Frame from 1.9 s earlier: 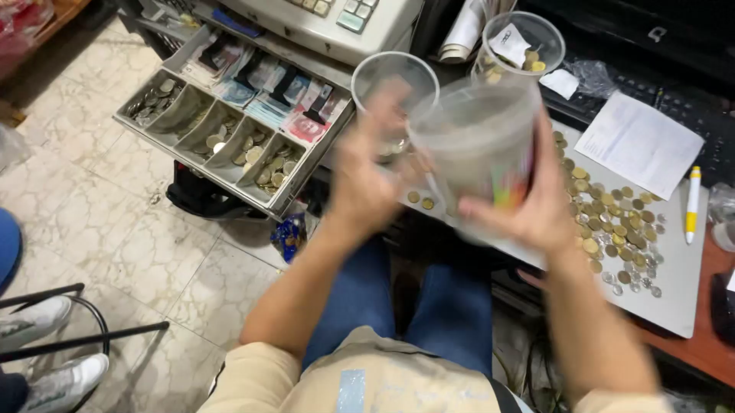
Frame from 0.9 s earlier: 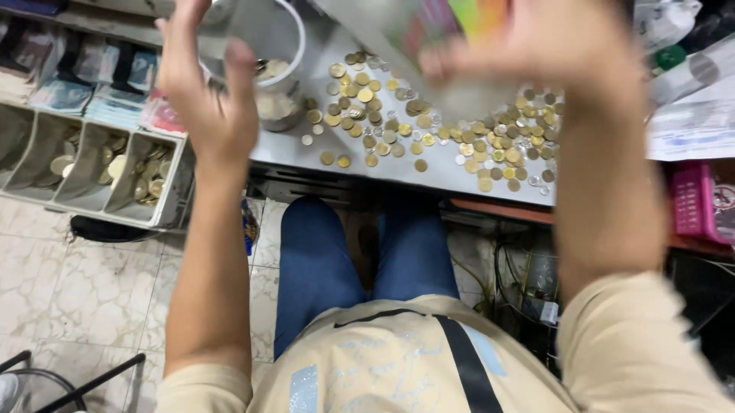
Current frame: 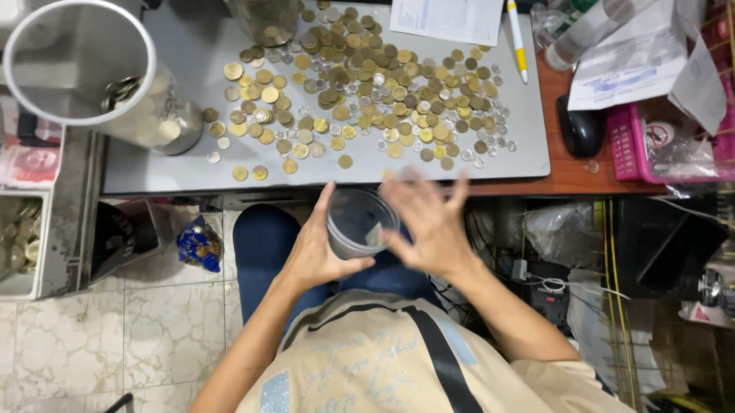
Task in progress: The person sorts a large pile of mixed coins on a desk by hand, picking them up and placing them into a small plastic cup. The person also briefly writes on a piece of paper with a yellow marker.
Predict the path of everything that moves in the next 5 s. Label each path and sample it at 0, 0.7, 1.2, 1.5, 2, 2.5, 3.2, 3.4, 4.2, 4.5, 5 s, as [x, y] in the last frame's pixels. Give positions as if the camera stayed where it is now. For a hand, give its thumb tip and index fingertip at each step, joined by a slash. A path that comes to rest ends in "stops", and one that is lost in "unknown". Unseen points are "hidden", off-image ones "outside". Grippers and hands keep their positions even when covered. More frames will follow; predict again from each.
small clear plastic cup: [361, 224] [363, 224] [363, 226] [364, 225] [363, 223] [362, 224] [347, 226] [336, 226] [323, 225] [327, 226] [329, 224]
left hand: [373, 265]/[334, 178] [372, 267]/[335, 177] [371, 267]/[334, 179] [370, 266]/[333, 177] [370, 266]/[333, 176] [371, 267]/[338, 177] [363, 266]/[319, 176] [355, 267]/[306, 178] [344, 264]/[292, 175] stops
right hand: [375, 235]/[382, 191] [396, 228]/[403, 189] [399, 201]/[415, 155] [411, 190]/[430, 149] [398, 190]/[414, 148] [386, 240]/[383, 201] [334, 228]/[338, 176] [339, 244]/[330, 202] [331, 245]/[323, 218] [322, 195]/[321, 160] [316, 185]/[308, 135]

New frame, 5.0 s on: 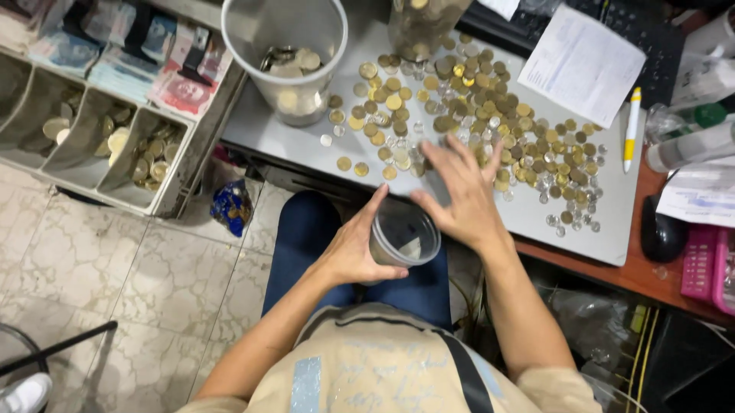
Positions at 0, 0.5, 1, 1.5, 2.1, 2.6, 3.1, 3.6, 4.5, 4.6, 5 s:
small clear plastic cup: [404, 234] [406, 234] [406, 234] [394, 229] [375, 223] [353, 217] [346, 213] [342, 211] [348, 213] [348, 214] [358, 213]
gold coin: [343, 163] [343, 163] [343, 163] [343, 163] [343, 163] [343, 163] [335, 175] hidden hidden hidden hidden
left hand: [404, 276]/[387, 180] [407, 276]/[388, 179] [407, 276]/[388, 180] [398, 273]/[369, 175] [384, 266]/[347, 172] [372, 259]/[333, 169] [362, 256]/[326, 164] [361, 252]/[329, 161] [365, 255]/[328, 162] [365, 254]/[328, 161] [364, 253]/[323, 158]
right hand: [409, 195]/[420, 147] [422, 216]/[436, 170] [426, 220]/[426, 192] [403, 233]/[409, 198] [377, 222]/[382, 190] [339, 213]/[354, 178] [333, 226]/[340, 199] [341, 232]/[330, 199] [344, 213]/[348, 172] [349, 231]/[343, 197] [398, 183]/[409, 158]

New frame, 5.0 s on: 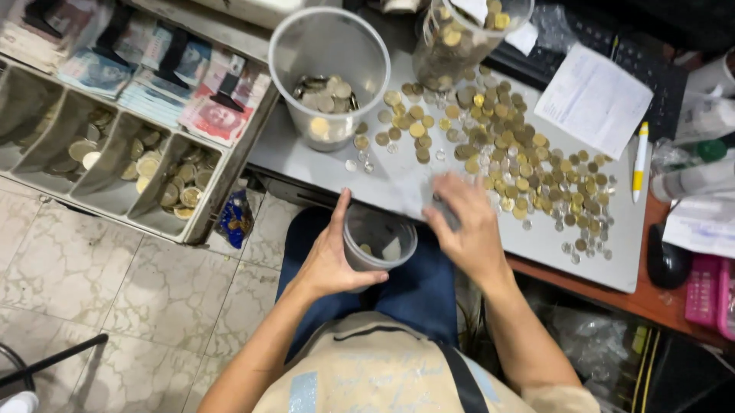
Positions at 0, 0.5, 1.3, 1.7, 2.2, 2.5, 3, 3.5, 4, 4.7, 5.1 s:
right hand: [420, 211]/[431, 186] [387, 224]/[393, 190] [396, 186]/[411, 152] [396, 170]/[411, 141] [394, 169]/[401, 131] [394, 171]/[400, 125] [377, 169]/[397, 123] [385, 167]/[393, 130] [399, 151]/[395, 119] [417, 237]/[392, 208] [400, 121]/[400, 94]

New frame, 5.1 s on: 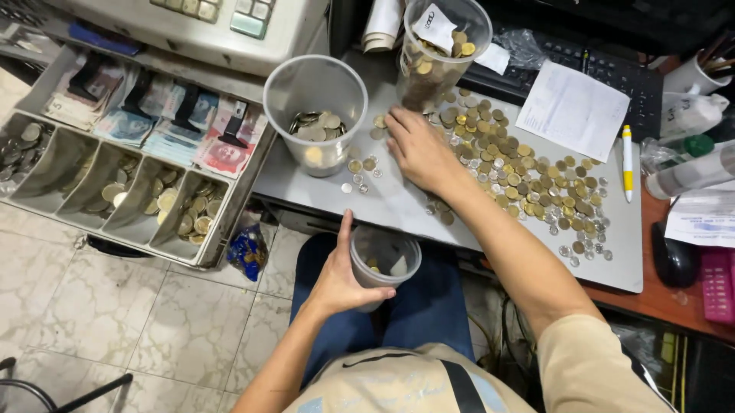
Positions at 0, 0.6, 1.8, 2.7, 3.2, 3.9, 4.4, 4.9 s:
small clear plastic cup: [385, 257] [384, 253] [428, 271] [427, 272] [419, 270] [427, 270] [424, 270] [433, 273]
left hand: [392, 295]/[346, 207] [393, 295]/[345, 207] [433, 312]/[399, 217] [433, 311]/[410, 218] [429, 312]/[400, 221] [430, 310]/[403, 218] [428, 312]/[402, 221] [435, 314]/[411, 224]
right hand: [389, 144]/[386, 120] [391, 211]/[392, 180] [431, 215]/[429, 181] [424, 248]/[433, 214] [419, 261]/[425, 225] [428, 240]/[444, 198] [437, 285]/[439, 250] [442, 258]/[460, 225]

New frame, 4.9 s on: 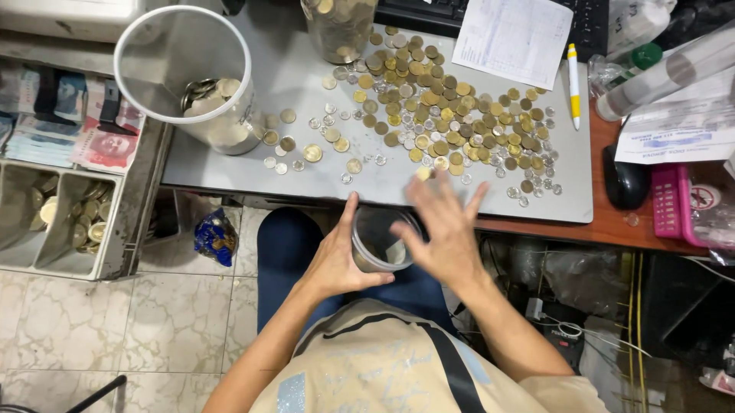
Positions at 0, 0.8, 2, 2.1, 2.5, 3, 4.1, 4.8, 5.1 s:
right hand: [387, 224]/[401, 187] [424, 217]/[435, 179] [372, 201]/[381, 157] [379, 238]/[383, 197] [404, 178]/[416, 152] [389, 251]/[381, 214] [368, 169]/[381, 128] [373, 158]/[379, 115] [398, 221]/[394, 185]

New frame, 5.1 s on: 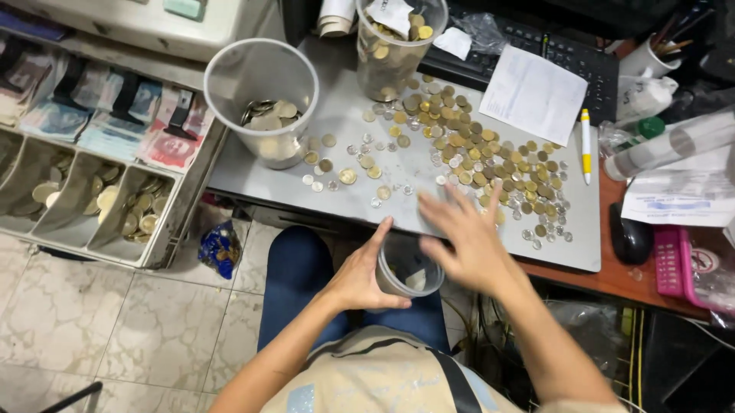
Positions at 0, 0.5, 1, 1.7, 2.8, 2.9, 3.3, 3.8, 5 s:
small clear plastic cup: [409, 266] [407, 267] [408, 266] [405, 269] [389, 267] [392, 268] [411, 273] stops
left hand: [406, 306]/[390, 214] [404, 308]/[388, 213] [405, 306]/[391, 214] [407, 310]/[385, 217] [392, 311]/[360, 221] [394, 312]/[364, 221] [409, 316]/[387, 224] [414, 314]/[399, 213] [409, 310]/[403, 217]
right hand: [418, 244]/[416, 211] [402, 170]/[417, 140] [419, 210]/[415, 189] [416, 240]/[431, 200] [414, 182]/[416, 150] [426, 197]/[426, 168] [421, 244]/[429, 208] [460, 250]/[475, 217] [473, 235]/[496, 207]

